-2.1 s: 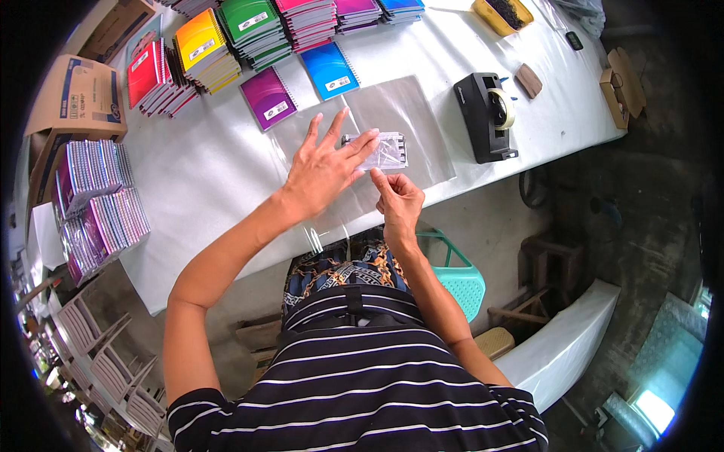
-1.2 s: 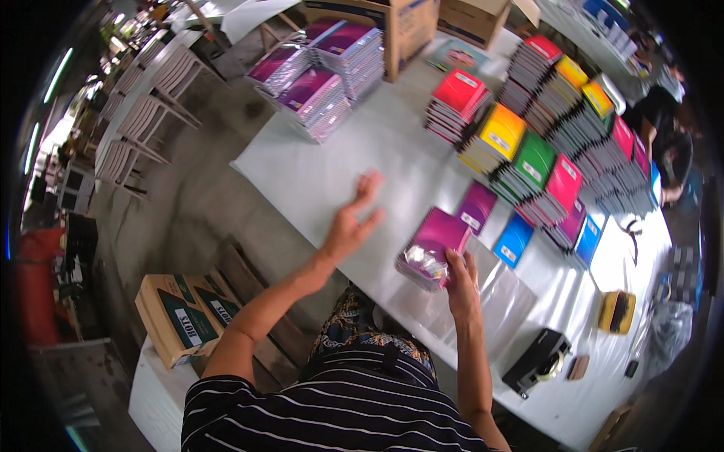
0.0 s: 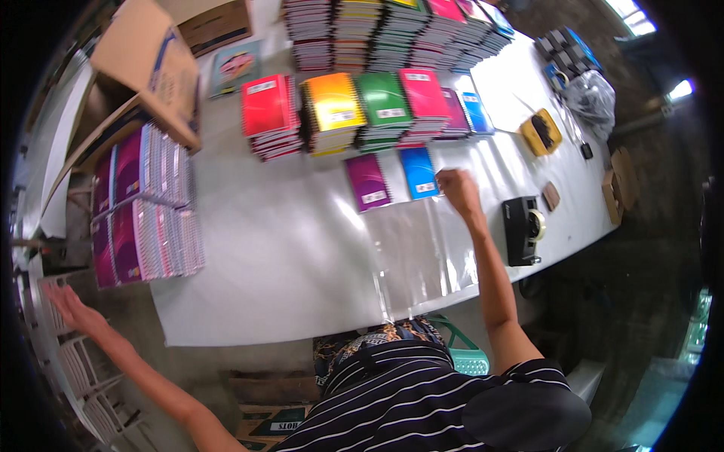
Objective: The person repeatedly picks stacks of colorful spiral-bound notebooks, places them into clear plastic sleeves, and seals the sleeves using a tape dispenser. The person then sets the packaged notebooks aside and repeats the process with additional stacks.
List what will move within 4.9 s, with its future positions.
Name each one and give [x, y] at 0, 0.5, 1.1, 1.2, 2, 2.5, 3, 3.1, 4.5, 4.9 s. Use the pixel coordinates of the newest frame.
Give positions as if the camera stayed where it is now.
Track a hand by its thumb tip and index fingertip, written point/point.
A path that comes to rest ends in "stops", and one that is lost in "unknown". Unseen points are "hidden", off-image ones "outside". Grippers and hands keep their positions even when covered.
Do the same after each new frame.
stack of assorted spiral notebooks: hidden [446, 109] [406, 175] [395, 176] [384, 186] [386, 186] [368, 185] [366, 188] [282, 197] [273, 198]
pink spiral notebook: [423, 93] [423, 93] [417, 90] [415, 91] [419, 88] [429, 176] [371, 184] [369, 187] hidden hidden
green spiral notebook: [384, 98] [384, 98] [384, 98] [384, 98] [384, 98] [384, 98] [382, 93] [387, 113] hidden hidden
red spiral notebook: [266, 104] [266, 104] [266, 104] [266, 104] [266, 104] [266, 104] [266, 104] [266, 104] [255, 136] [270, 197]
left hand: [64, 285]/[50, 278] [423, 177]/[414, 164] [408, 172]/[406, 165] [398, 170]/[397, 165] [376, 173]/[384, 174] [367, 170]/[391, 169] [348, 170]/[367, 169] [339, 170]/[364, 168] [237, 199]/[280, 177] [255, 199]/[270, 190]
right hand: [439, 180]/[430, 175] [454, 132]/[450, 122] [422, 104]/[436, 109] [426, 102]/[433, 105] [422, 103]/[435, 109] [411, 146]/[400, 143] [409, 114]/[395, 101] [421, 117]/[411, 109] [282, 164]/[269, 154] [282, 132]/[268, 117]

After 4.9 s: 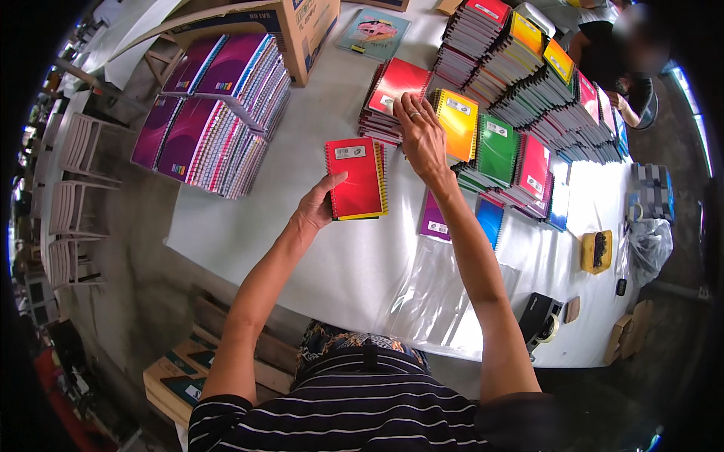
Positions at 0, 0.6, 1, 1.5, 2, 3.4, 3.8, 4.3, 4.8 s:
stack of assorted spiral notebooks: [356, 179] [381, 188] [403, 195] [437, 215] [447, 225] [480, 273] [490, 293] [482, 308] [468, 307]
green spiral notebook: [497, 149] [497, 149] [497, 149] [495, 147] [491, 229] hidden hidden hidden hidden
blue spiral notebook: [559, 203] [559, 203] [559, 203] [559, 203] [559, 203] [558, 200] [504, 300] hidden hidden
left hand: [341, 171]/[355, 168] [362, 178]/[386, 178] [392, 187]/[402, 186] [423, 208]/[434, 204] [443, 212]/[453, 212] [467, 261]/[475, 254] [482, 278]/[486, 266] [472, 335]/[478, 270] [458, 324]/[470, 270]
right hand: [400, 125]/[395, 105] [408, 209]/[399, 196] [455, 152]/[453, 132] [481, 181]/[491, 161] [509, 236]/[508, 231] [563, 202]/[568, 204] [516, 271]/[515, 250] [466, 329]/[490, 293] [449, 323]/[482, 292]

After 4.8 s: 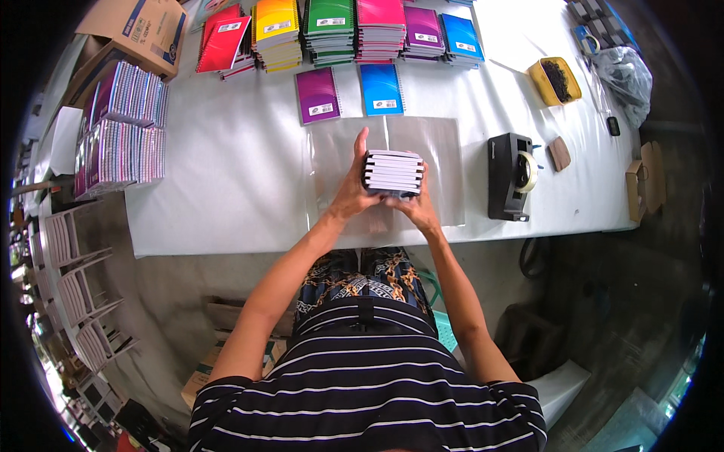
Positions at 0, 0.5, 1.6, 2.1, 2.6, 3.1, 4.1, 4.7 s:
left hand: [390, 198]/[366, 130] [379, 198]/[372, 146] [377, 159]/[371, 156] [318, 160]/[311, 148] [351, 160]/[343, 136] [390, 160]/[361, 132] [381, 166]/[354, 142] [372, 167]/[346, 143]
right hand: [380, 200]/[408, 154] [393, 197]/[406, 155] [392, 159]/[404, 164] [452, 176]/[465, 182] [457, 180]/[465, 178] [400, 180]/[403, 174] [410, 154]/[404, 144] [401, 173]/[389, 170]

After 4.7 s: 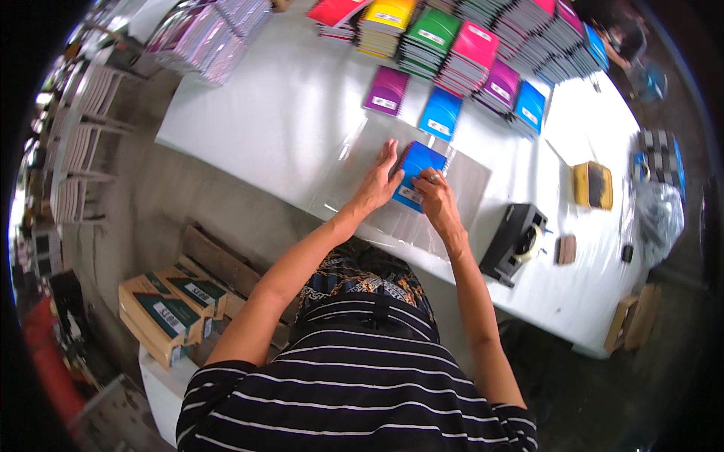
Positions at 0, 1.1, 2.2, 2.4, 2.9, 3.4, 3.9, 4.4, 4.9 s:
clear plastic wrapping sheet: [398, 183] [392, 178] [404, 182] [412, 184] [415, 185] [413, 185] [412, 181] [410, 180] [414, 187]
left hand: [402, 173]/[392, 142] [347, 191]/[355, 170] [407, 167]/[434, 179] [411, 165]/[426, 175] [415, 170]/[433, 176] [417, 171]/[442, 165] [418, 152]/[471, 142] [410, 164]/[468, 139] [421, 172]/[469, 142]
right hand: [424, 191]/[415, 182] [415, 182]/[413, 179] [407, 192]/[407, 188] [430, 211]/[425, 189] [431, 216]/[410, 186] [433, 217]/[419, 186] [512, 274]/[504, 274] [494, 316]/[497, 319] [416, 183]/[427, 183]

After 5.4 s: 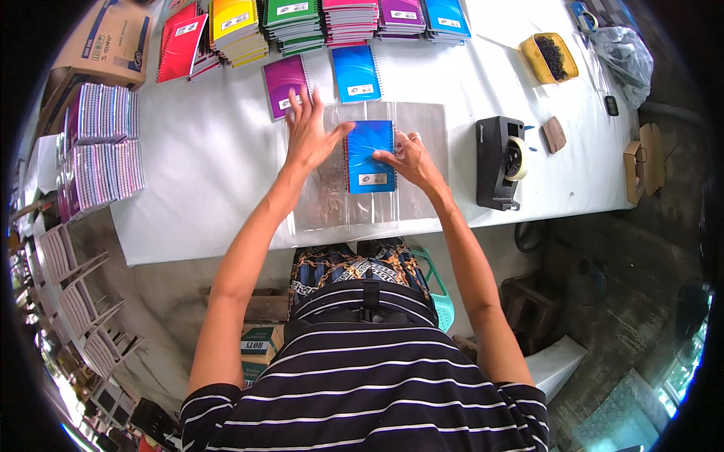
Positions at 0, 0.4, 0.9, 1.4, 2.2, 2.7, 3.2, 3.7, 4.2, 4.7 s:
left hand: [360, 132]/[334, 95] [359, 184]/[326, 126] [336, 153]/[328, 114] [327, 152]/[317, 114] [344, 187]/[354, 166] [357, 178]/[360, 161] [360, 158]/[368, 123] [344, 187]/[372, 146] [331, 182]/[374, 153] [329, 179]/[372, 151]
right hand: [373, 153]/[393, 145] [370, 187]/[405, 134] [418, 160]/[412, 169] [419, 162]/[410, 169] [380, 194]/[381, 163] [378, 177]/[378, 162] [379, 160]/[384, 140] [386, 162]/[375, 152] [514, 195]/[507, 199] [500, 219]/[502, 224]

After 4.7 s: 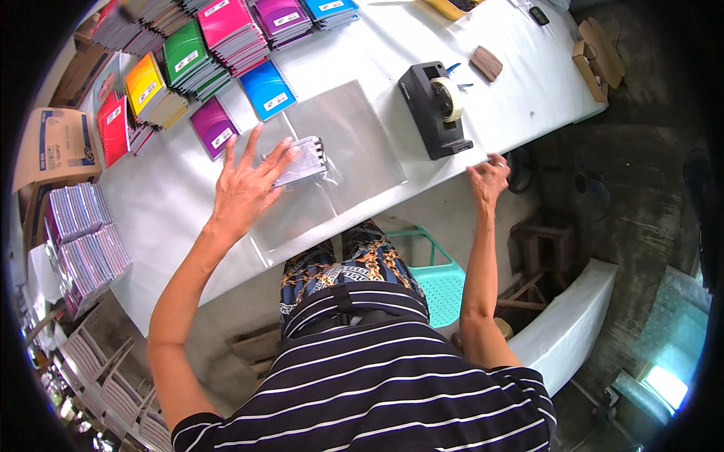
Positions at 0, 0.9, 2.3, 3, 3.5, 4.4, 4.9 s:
stack of assorted spiral notebooks: [294, 162] [309, 158] [296, 150] [298, 149] [305, 147] [298, 143] [303, 148]
clear plastic wrapping sheet: [294, 162] [309, 158] [296, 150] [298, 149] stops
left hand: [272, 192]/[295, 150] [308, 169]/[313, 124] [255, 147]/[248, 116] [290, 183]/[298, 155] [297, 176]/[301, 154] [297, 157]/[282, 106] [291, 155]/[305, 129]
right hand: [467, 167]/[471, 172] [316, 176]/[326, 188] [334, 138]/[331, 139] [320, 153]/[317, 136] [350, 135]/[348, 119] [315, 150]/[316, 139] [314, 144]/[311, 133]

